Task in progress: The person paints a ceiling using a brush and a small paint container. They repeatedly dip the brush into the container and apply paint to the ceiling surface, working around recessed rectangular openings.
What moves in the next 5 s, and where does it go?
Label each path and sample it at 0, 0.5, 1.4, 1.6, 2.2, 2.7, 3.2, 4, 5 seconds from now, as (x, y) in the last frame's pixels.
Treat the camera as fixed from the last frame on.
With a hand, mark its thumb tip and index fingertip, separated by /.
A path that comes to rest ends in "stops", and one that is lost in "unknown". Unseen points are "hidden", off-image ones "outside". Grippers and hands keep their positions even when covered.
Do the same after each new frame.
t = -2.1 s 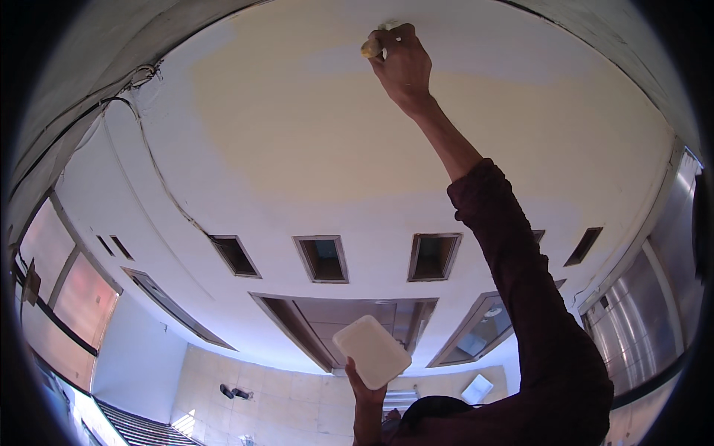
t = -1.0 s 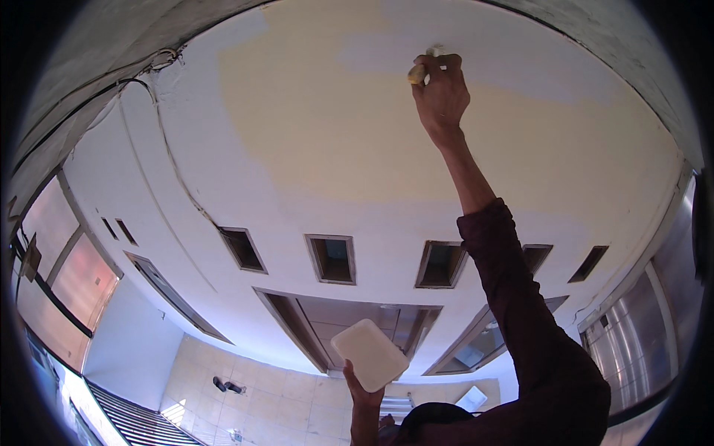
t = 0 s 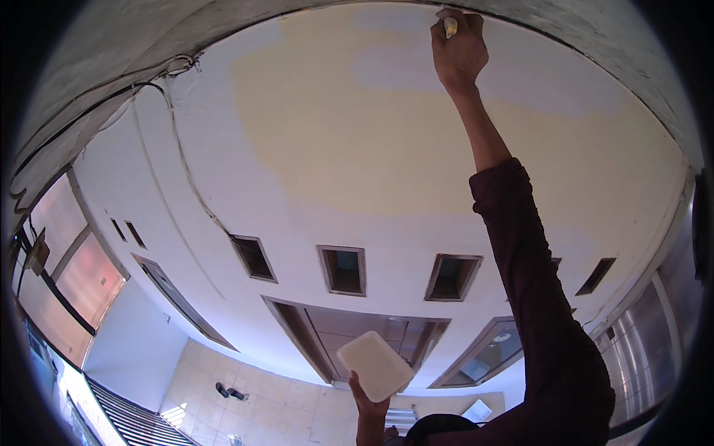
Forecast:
paintbrush with yellow-tipped handle: (450, 22) (337, 25) (359, 29) (432, 25) (397, 49) (546, 90) (451, 76) (572, 123) (614, 140)
white rectangular paint container: (375, 366) (370, 369) (372, 371) (374, 371) (380, 368) (381, 367) (387, 366) (395, 363) (410, 357)
left hand: (350, 373)/(367, 356) (345, 376)/(361, 359) (348, 379)/(364, 361) (349, 378)/(366, 360) (358, 374)/(371, 356) (356, 372)/(373, 355) (360, 369)/(379, 356) (369, 366)/(388, 352) (388, 358)/(402, 344)
right hand: (436, 25)/(438, 16) (337, 36)/(336, 29) (355, 35)/(354, 27) (425, 24)/(425, 20) (391, 49)/(390, 43) (542, 87)/(540, 83) (446, 83)/(447, 73) (570, 120)/(570, 118) (612, 138)/(611, 135)

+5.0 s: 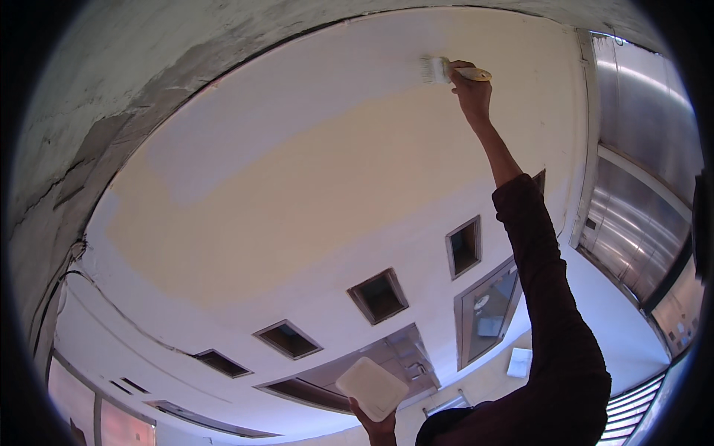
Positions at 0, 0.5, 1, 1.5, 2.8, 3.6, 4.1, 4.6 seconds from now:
paintbrush with yellow-tipped handle: (454, 71) (380, 65) (248, 114) (400, 35) (406, 54) (280, 132) (475, 98) (406, 316)
white rectangular paint container: (371, 388) (377, 387) (370, 394) (370, 396) (367, 399) (366, 405) (382, 388) (402, 356)
left hand: (349, 400)/(360, 379) (353, 399)/(367, 379) (348, 406)/(361, 386) (346, 408)/(361, 389) (344, 412)/(357, 391) (345, 418)/(356, 396) (357, 399)/(374, 380) (374, 365)/(393, 344)
right hand: (450, 71)/(449, 68) (372, 69)/(371, 60) (247, 118)/(244, 111) (381, 41)/(383, 34) (395, 57)/(395, 51) (277, 131)/(275, 127) (473, 97)/(470, 90) (403, 320)/(402, 313)

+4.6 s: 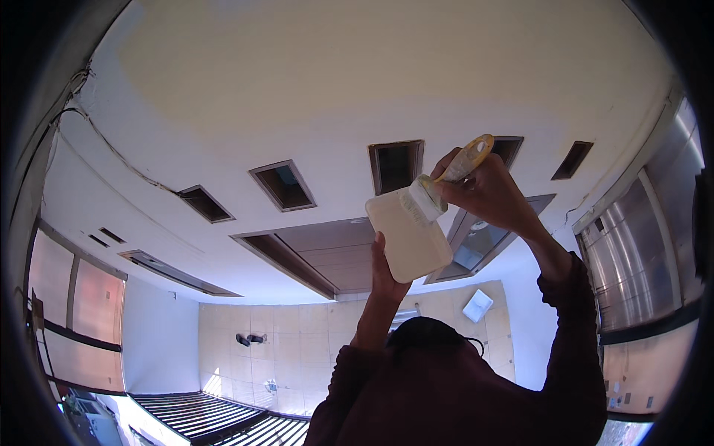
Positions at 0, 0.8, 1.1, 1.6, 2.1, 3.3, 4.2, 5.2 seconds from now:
paintbrush with yellow-tipped handle: (443, 182) (451, 194) (444, 206) (572, 45) (597, 27) (609, 36) (600, 13) (590, 19)
white rectangular paint container: (408, 234) (406, 230) (399, 228) (378, 245) (362, 260) (364, 261) (366, 259) (365, 267)
left hand: (376, 233)/(402, 218) (374, 228)/(400, 212) (366, 226)/(391, 211) (346, 245)/(370, 228) (354, 265)/(351, 250) (348, 266)/(356, 255) stops
right hand: (440, 185)/(439, 178) (459, 183)/(454, 184) (459, 197)/(448, 199) (578, 48)/(572, 43) (595, 22)/(596, 21) (605, 30)/(607, 27) (589, 6)/(590, 5) (585, 15)/(584, 12)

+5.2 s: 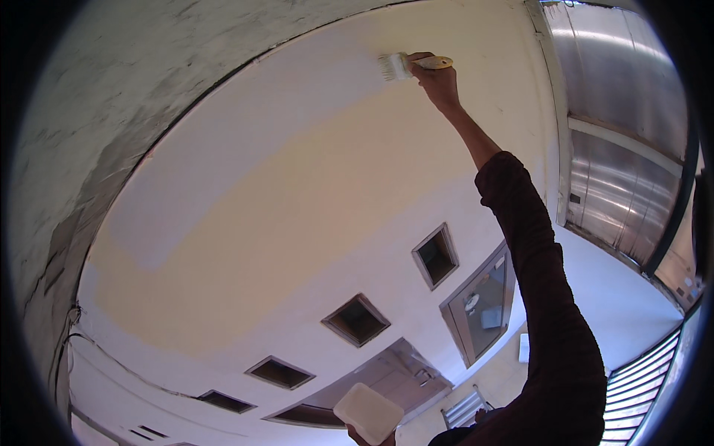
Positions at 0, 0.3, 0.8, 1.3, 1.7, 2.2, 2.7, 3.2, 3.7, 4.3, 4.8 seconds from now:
paintbrush with yellow-tipped handle: (414, 65) (402, 70) (359, 92) (381, 41) (339, 58) (396, 30) (259, 99) (382, 44) (181, 189) (394, 148) (360, 377)
white rectangular paint container: (368, 413) (371, 415) (371, 416) (371, 416) (370, 415) (369, 419) (367, 422) (368, 424) (362, 426) (366, 420) (372, 400)
left hand: (352, 423)/(355, 410) (359, 426)/(359, 412) (358, 426)/(358, 412) (363, 427)/(361, 415) (359, 426)/(361, 413) (354, 432)/(359, 417) (355, 432)/(355, 417) (350, 437)/(358, 419) (341, 442)/(351, 420) (345, 434)/(358, 414) (347, 411)/(363, 390)
right hand: (406, 67)/(405, 63) (397, 75)/(395, 66) (358, 91)/(357, 87) (378, 44)/(376, 36) (336, 61)/(334, 56) (388, 34)/(393, 28) (256, 105)/(254, 98) (369, 48)/(369, 40) (181, 194)/(176, 189) (389, 153)/(387, 142) (361, 387)/(359, 379)

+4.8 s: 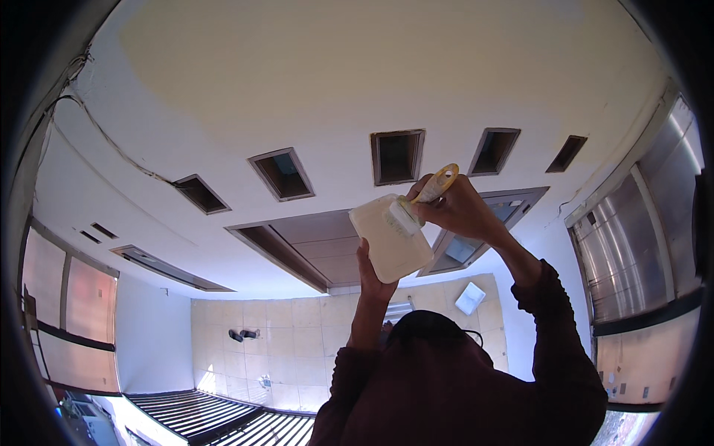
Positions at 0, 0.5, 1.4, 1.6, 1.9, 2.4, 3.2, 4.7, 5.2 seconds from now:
paintbrush with yellow-tipped handle: (421, 198) (410, 204) (433, 160) (436, 66) outside (497, 8) (254, 20) outside outside
white rectangular paint container: (390, 239) (397, 232) (375, 224) (359, 239) (353, 248) (346, 256) (328, 272) (337, 268) (327, 274)
left hand: (359, 239)/(383, 223) (367, 231)/(389, 214) (342, 228)/(365, 211) (329, 244)/(349, 225) (323, 256)/(343, 238) (317, 261)/(337, 243) (303, 284)/(318, 262) (310, 279)/(328, 258) (300, 286)/(318, 264)
right hand: (417, 209)/(416, 200) (407, 209)/(407, 201) (448, 156)/(437, 153) (442, 65)/(440, 56) outside (489, 4)/outside (256, 29)/(248, 20) outside (258, 5)/outside

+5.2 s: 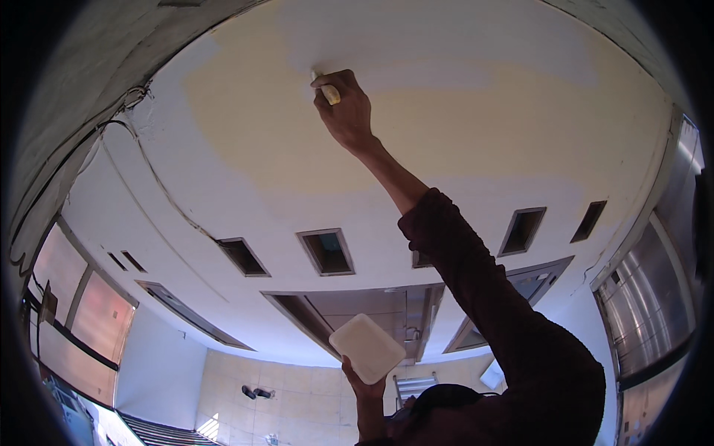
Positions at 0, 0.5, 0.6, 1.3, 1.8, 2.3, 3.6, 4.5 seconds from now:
paintbrush with yellow-tipped handle: (325, 86) (445, 74) (409, 79) (527, 83) (414, 83) (546, 85) (374, 86) (339, 93)
white rectangular paint container: (367, 348) (375, 346) (375, 345) (381, 342) (383, 341) (385, 342) (378, 349) (368, 354)
left hand: (341, 357)/(359, 339) (348, 353)/(365, 335) (349, 352)/(365, 335) (355, 348)/(373, 332) (356, 347)/(374, 330) (360, 346)/(376, 330) (352, 357)/(370, 340) (343, 363)/(357, 345)
right hand: (324, 92)/(322, 84) (438, 82)/(435, 69) (405, 91)/(400, 75) (520, 82)/(521, 76) (415, 93)/(413, 80) (537, 88)/(539, 80) (371, 91)/(369, 85) (338, 100)/(332, 94)

